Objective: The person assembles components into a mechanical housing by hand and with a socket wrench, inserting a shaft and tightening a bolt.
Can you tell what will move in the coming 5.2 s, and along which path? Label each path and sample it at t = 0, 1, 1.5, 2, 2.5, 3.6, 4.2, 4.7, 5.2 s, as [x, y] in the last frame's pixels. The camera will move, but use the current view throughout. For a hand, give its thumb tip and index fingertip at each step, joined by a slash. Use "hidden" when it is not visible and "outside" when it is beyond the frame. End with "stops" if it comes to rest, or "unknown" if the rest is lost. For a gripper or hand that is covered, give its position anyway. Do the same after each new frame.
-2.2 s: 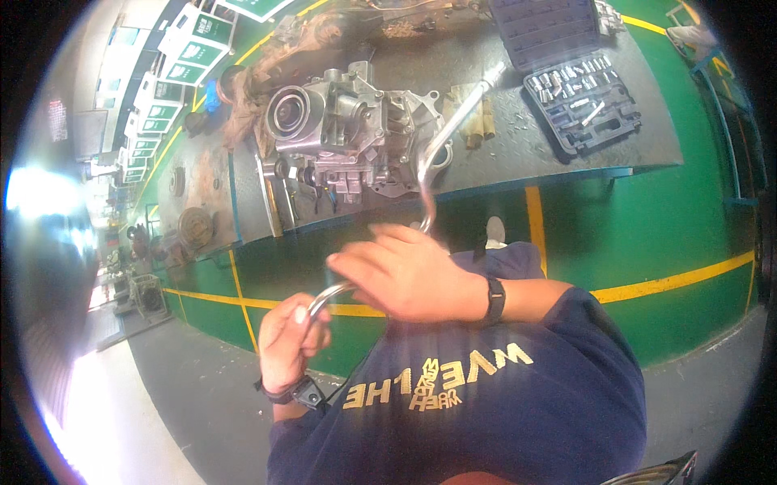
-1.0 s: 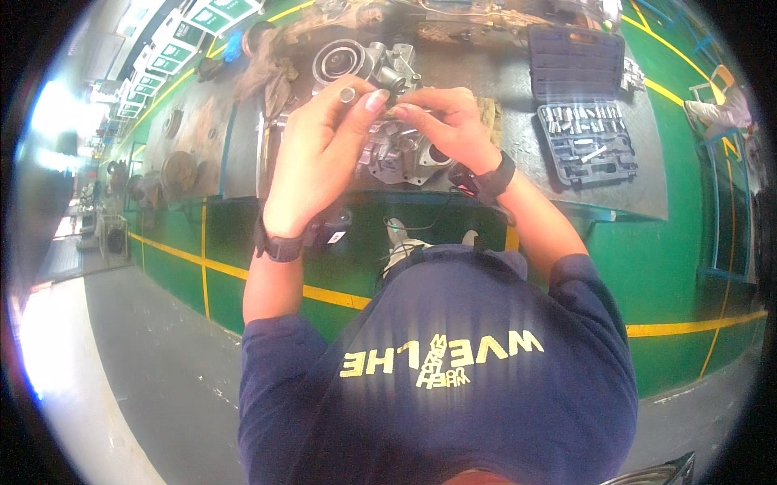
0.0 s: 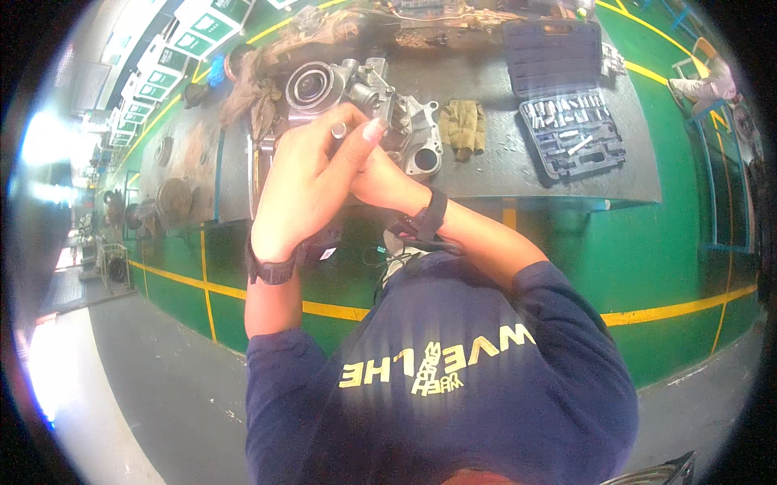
chrome crank-style speed socket wrench: [354, 155] [364, 178] [357, 134] [364, 178] [423, 124] [385, 164] [370, 179] [392, 129] [384, 127]
left hand: [372, 131]/[370, 147] [378, 150]/[370, 157] [373, 153]/[374, 187] [329, 76]/[337, 114] [432, 151]/[427, 170] [401, 102]/[401, 133] [365, 88]/[367, 127] [365, 130]/[361, 165] [416, 136]/[410, 163]
right hand: [323, 168]/[316, 150] [328, 196]/[329, 186] [342, 135]/[347, 121] [369, 198]/[373, 185] [411, 110]/[416, 96] [341, 193]/[344, 185] [364, 206]/[361, 193] [390, 125]/[394, 114] [377, 134]/[377, 117]

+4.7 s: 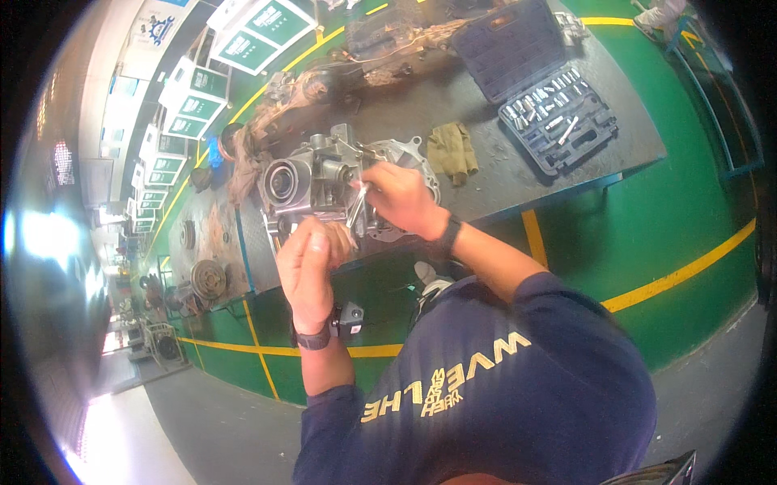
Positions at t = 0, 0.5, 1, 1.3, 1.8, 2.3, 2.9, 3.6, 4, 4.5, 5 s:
chrome crank-style speed socket wrench: [358, 204] [353, 202] [378, 232] [392, 187] [373, 175] [367, 222] [365, 201] [378, 205] [361, 195] [351, 197] [353, 191]
left hand: [321, 230]/[331, 256] [370, 214]/[376, 236] [383, 190]/[392, 206] [384, 214]/[391, 228] [380, 184]/[391, 199] [385, 177]/[392, 194] [360, 186]/[371, 201] [339, 212]/[360, 232] [348, 229]/[366, 237] [327, 214]/[346, 231] [356, 211]/[367, 229]
right hand: [364, 192]/[364, 181] [356, 202]/[351, 187] [355, 251]/[348, 240] [384, 175]/[383, 167] [363, 189]/[360, 171] [352, 224]/[341, 211] [345, 205]/[338, 193] [392, 202]/[388, 187] [362, 190]/[349, 181] [361, 188]/[348, 178] [349, 200]/[334, 189]

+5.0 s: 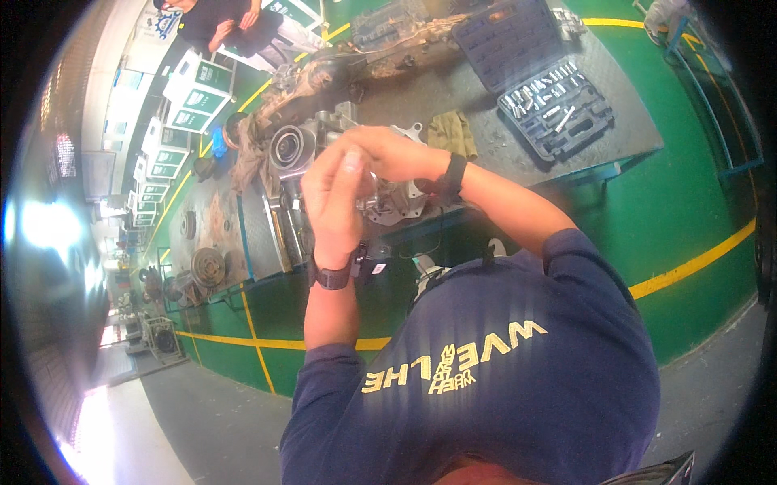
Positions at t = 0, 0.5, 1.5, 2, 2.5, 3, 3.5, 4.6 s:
chrome crank-style speed socket wrench: [357, 148] [349, 206] [370, 179] [363, 174] [365, 118] [365, 113] [365, 110] [359, 113]
left hand: [360, 150]/[369, 173] [329, 130]/[335, 163] [320, 141]/[335, 159] [298, 114]/[311, 141] [306, 87]/[323, 111] [317, 91]/[336, 112] [323, 95]/[333, 122] [363, 46]/[376, 73]
right hand: [353, 165]/[338, 154] [355, 229]/[355, 218] [388, 175]/[398, 166] [381, 194]/[392, 186] [384, 121]/[397, 113] [382, 114]/[390, 106] [384, 110]/[382, 99] [331, 145]/[349, 127]

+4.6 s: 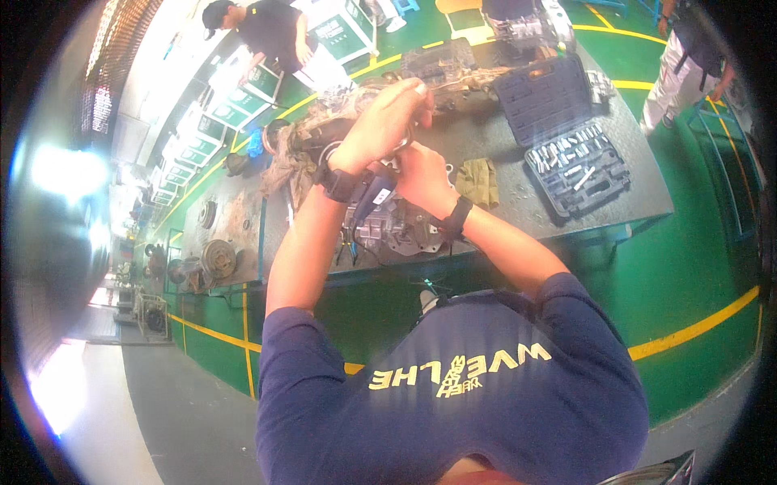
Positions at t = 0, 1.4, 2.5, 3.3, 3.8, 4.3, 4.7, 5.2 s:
chrome crank-style speed socket wrench: [403, 145] [406, 136] [412, 144] [394, 121] [406, 166] [417, 145] [405, 145] [428, 174]
left hand: [420, 88]/[425, 113] [400, 133]/[407, 122] [401, 151]/[416, 134] [383, 130]/[382, 103] [413, 178]/[411, 156] [449, 162]/[452, 151] [398, 153]/[395, 138] [439, 196]/[434, 190]
right hand: [372, 169]/[390, 156] [405, 149]/[407, 136] [404, 119]/[414, 125] [396, 133]/[411, 129] [396, 121]/[424, 120] [387, 123]/[412, 123] [416, 124]/[429, 122] [411, 120]/[423, 116]

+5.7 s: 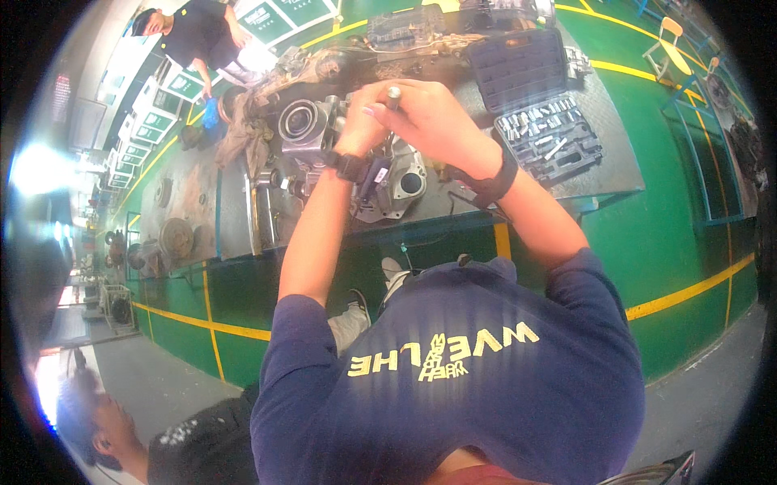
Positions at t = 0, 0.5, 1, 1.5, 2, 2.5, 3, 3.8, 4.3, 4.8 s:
chrome crank-style speed socket wrench: [391, 109] [402, 128] [396, 119] [375, 139] [354, 137] [360, 124] [363, 148] [381, 130] [400, 115] [375, 83]
left hand: [400, 104]/[409, 88] [395, 152]/[398, 141] [385, 132]/[386, 115] [368, 162]/[353, 134] [338, 181]/[333, 168] [323, 156]/[317, 142] [360, 82]/[305, 71] [333, 66]/[358, 91] [317, 66]/[347, 103] [366, 49]/[386, 87]
right hand: [371, 114]/[389, 109] [403, 82]/[421, 85] [380, 83]/[405, 82] [357, 97]/[370, 109] [369, 82]/[370, 104] [345, 88]/[348, 114] [367, 154]/[361, 154] [381, 185]/[383, 182] [403, 165]/[416, 149] [358, 102]/[372, 109]

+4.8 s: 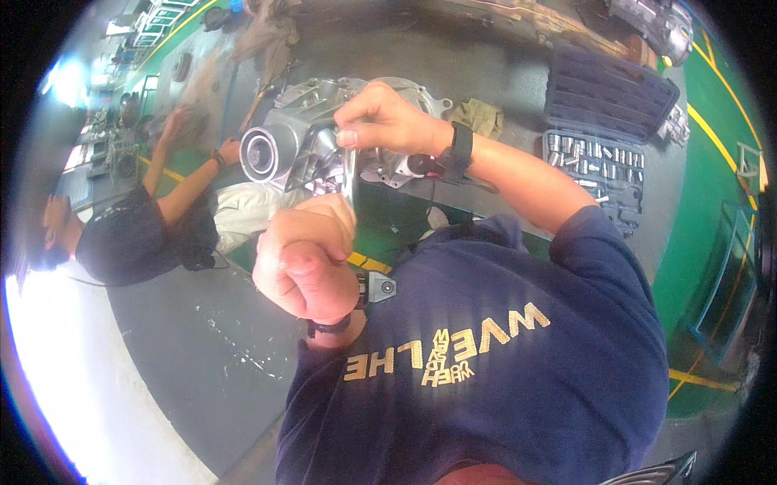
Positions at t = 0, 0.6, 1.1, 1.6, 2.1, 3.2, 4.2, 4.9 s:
chrome crank-style speed socket wrench: [350, 158] [339, 158] [334, 161] [337, 157] [354, 209] [327, 204] [359, 165] [409, 178]
left hand: [277, 266]/[332, 243] [278, 234]/[333, 236] [266, 237]/[322, 239] [271, 229]/[321, 233] [264, 207]/[309, 233] [369, 280]/[369, 284] [430, 307]/[407, 298] [465, 143]/[474, 146]
right hand: [338, 146]/[365, 136] [337, 139]/[363, 136] [334, 144]/[362, 138] [337, 143]/[363, 136] [341, 253]/[349, 237] [332, 221]/[318, 210] [408, 225]/[399, 212] [390, 170]/[377, 148]

